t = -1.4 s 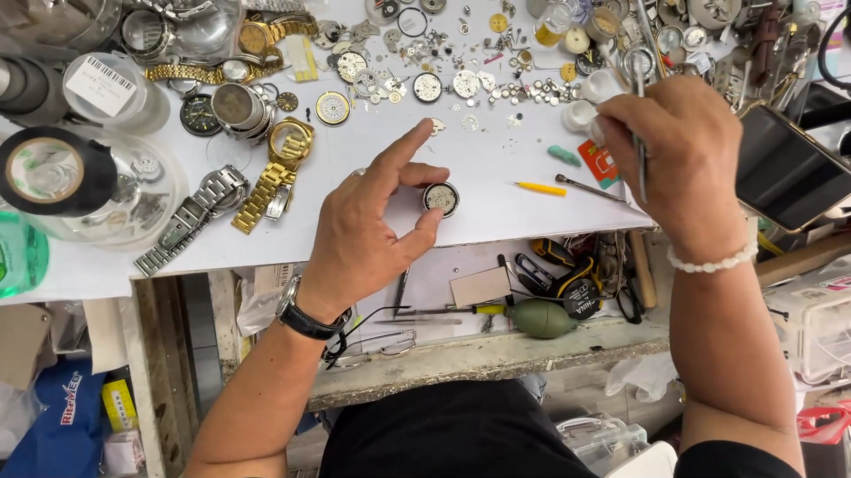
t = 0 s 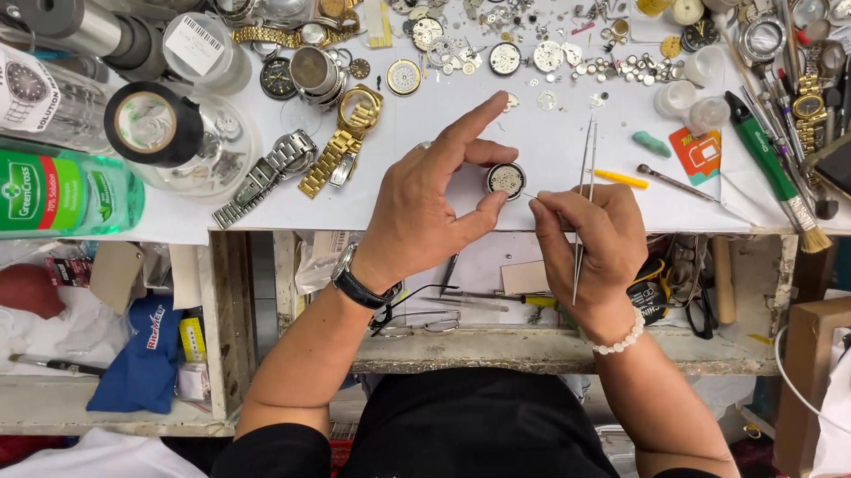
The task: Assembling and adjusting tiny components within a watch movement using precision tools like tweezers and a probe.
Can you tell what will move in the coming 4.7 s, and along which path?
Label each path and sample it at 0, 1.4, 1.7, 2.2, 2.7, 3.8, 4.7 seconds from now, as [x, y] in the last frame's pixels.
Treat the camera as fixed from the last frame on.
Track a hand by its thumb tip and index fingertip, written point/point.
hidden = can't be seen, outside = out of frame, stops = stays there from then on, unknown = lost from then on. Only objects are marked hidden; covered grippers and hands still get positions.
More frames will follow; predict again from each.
metal tweezers: [584, 210] [573, 204] [572, 204] [570, 203] [565, 210] [569, 204] [565, 202]
left hand: [500, 196]/[497, 105] [499, 198]/[501, 105] [499, 198]/[501, 105] [498, 199]/[501, 108] [498, 199]/[502, 111] [501, 199]/[507, 121] [510, 209]/[499, 111]
right hand: [540, 200]/[549, 197] [535, 195]/[541, 187] [535, 196]/[539, 186] [535, 194]/[539, 187] [535, 200]/[534, 189] [529, 196]/[530, 196] [534, 194]/[534, 182]

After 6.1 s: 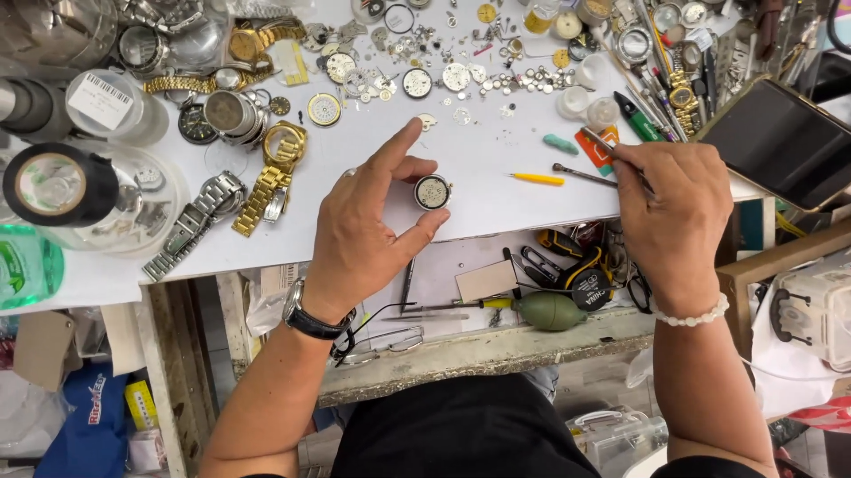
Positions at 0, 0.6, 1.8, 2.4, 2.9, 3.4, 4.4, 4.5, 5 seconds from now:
metal tweezers: [618, 158] hidden hidden [606, 172] stops
yellow-handled probe: [537, 178] [624, 129] [612, 104] [462, 204] [459, 201] [458, 201] [623, 105] [615, 103] [606, 101]
right hand: [623, 155]/[619, 148] [616, 123]/[621, 120] [610, 95]/[603, 91] [474, 205]/[470, 209] [473, 204]/[467, 207] [473, 201]/[468, 207] [621, 104]/[621, 95] [617, 101]/[612, 96] [604, 98]/[601, 93]

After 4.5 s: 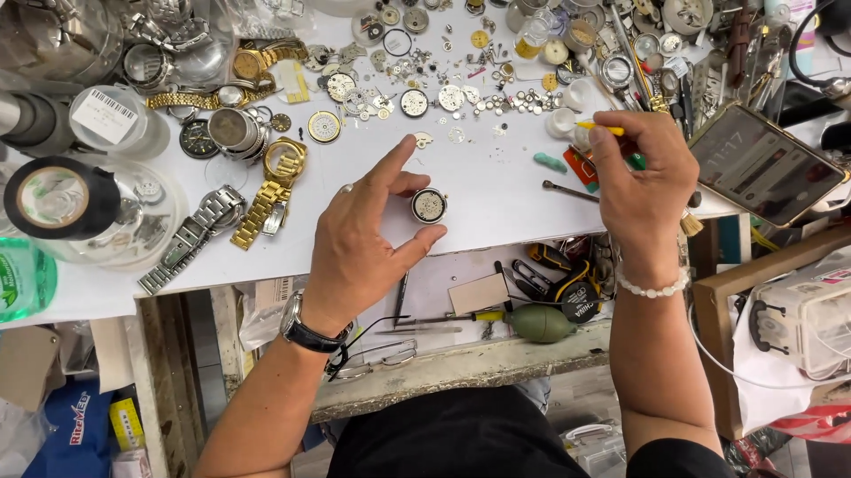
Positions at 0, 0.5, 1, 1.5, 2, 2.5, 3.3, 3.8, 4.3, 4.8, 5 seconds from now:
yellow-handled probe: [601, 127] [593, 125] [518, 217] [466, 224] [465, 223] [600, 129] [593, 124] [481, 226] [465, 223] stops
left hand: [439, 231]/[407, 146] [440, 229]/[406, 144] [442, 232]/[401, 150] [438, 229]/[400, 151] [436, 229]/[400, 150] [439, 229]/[402, 146] [433, 217]/[399, 149] [437, 221]/[395, 153] stops
right hand: [603, 125]/[598, 121] [591, 122]/[589, 118] [517, 224]/[521, 205] [468, 231]/[468, 220] [467, 228]/[466, 219] [609, 129]/[602, 123] [591, 122]/[588, 115] [481, 228]/[483, 215] [470, 225]/[467, 214] stops

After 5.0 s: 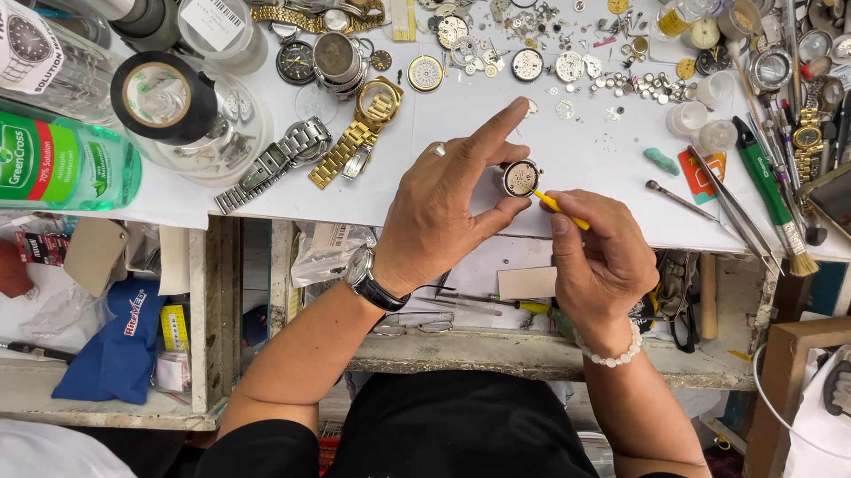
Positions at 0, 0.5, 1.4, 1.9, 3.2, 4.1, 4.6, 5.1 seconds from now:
yellow-handled probe: [561, 208] [592, 207] [736, 128] [677, 191] [565, 209] [771, 138] [738, 133] [737, 132]
right hand: [565, 211]/[562, 204] [594, 212]/[600, 197] [742, 128]/[734, 118] [675, 184]/[678, 174] [571, 210]/[565, 202] [781, 131]/[777, 123] [746, 132]/[738, 126] [745, 128]/[736, 122]

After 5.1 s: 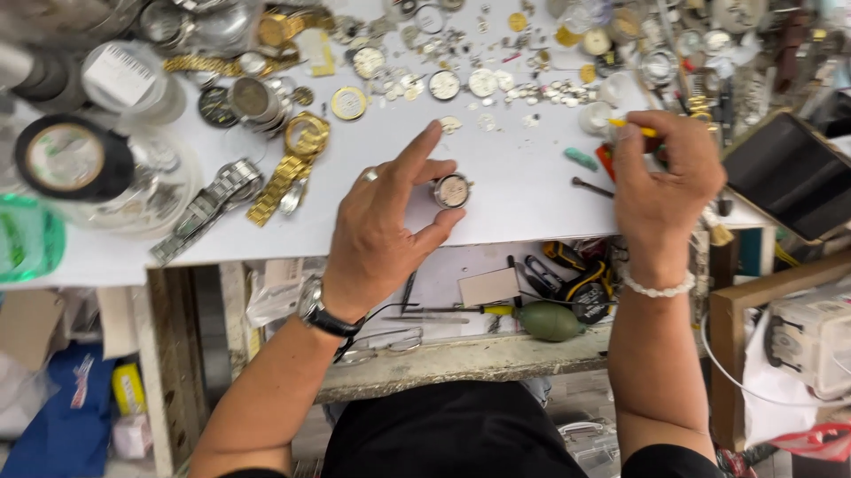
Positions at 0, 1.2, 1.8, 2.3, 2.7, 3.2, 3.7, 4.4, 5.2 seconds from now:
yellow-handled probe: [633, 127] [495, 215] [624, 154] [635, 126] [630, 124] [641, 130] [489, 224] stops
right hand: [638, 123]/[630, 118] [499, 214]/[495, 209] [631, 148]/[632, 142] [640, 125]/[637, 117] [633, 121]/[630, 115] [649, 124]/[640, 119] [492, 229]/[491, 217] [492, 224]/[490, 215] [494, 222]/[493, 214]

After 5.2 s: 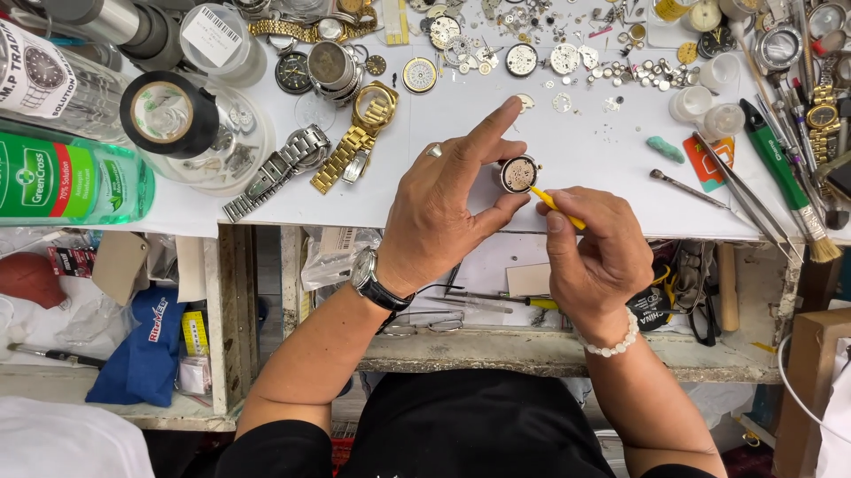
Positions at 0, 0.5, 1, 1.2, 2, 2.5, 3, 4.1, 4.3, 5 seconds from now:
yellow-handled probe: [557, 207] [642, 190] [780, 125] [748, 113] [632, 195] [553, 189] [549, 188] [742, 116] [736, 114] [568, 190]
right hand: [560, 208]/[559, 201] [641, 192]/[649, 187] [785, 117]/[777, 110] [751, 107]/[741, 106] [627, 188]/[634, 180] [563, 192]/[562, 195] [560, 192]/[559, 192] [744, 116]/[734, 113] [739, 114]/[726, 113] [568, 189]/[568, 184]

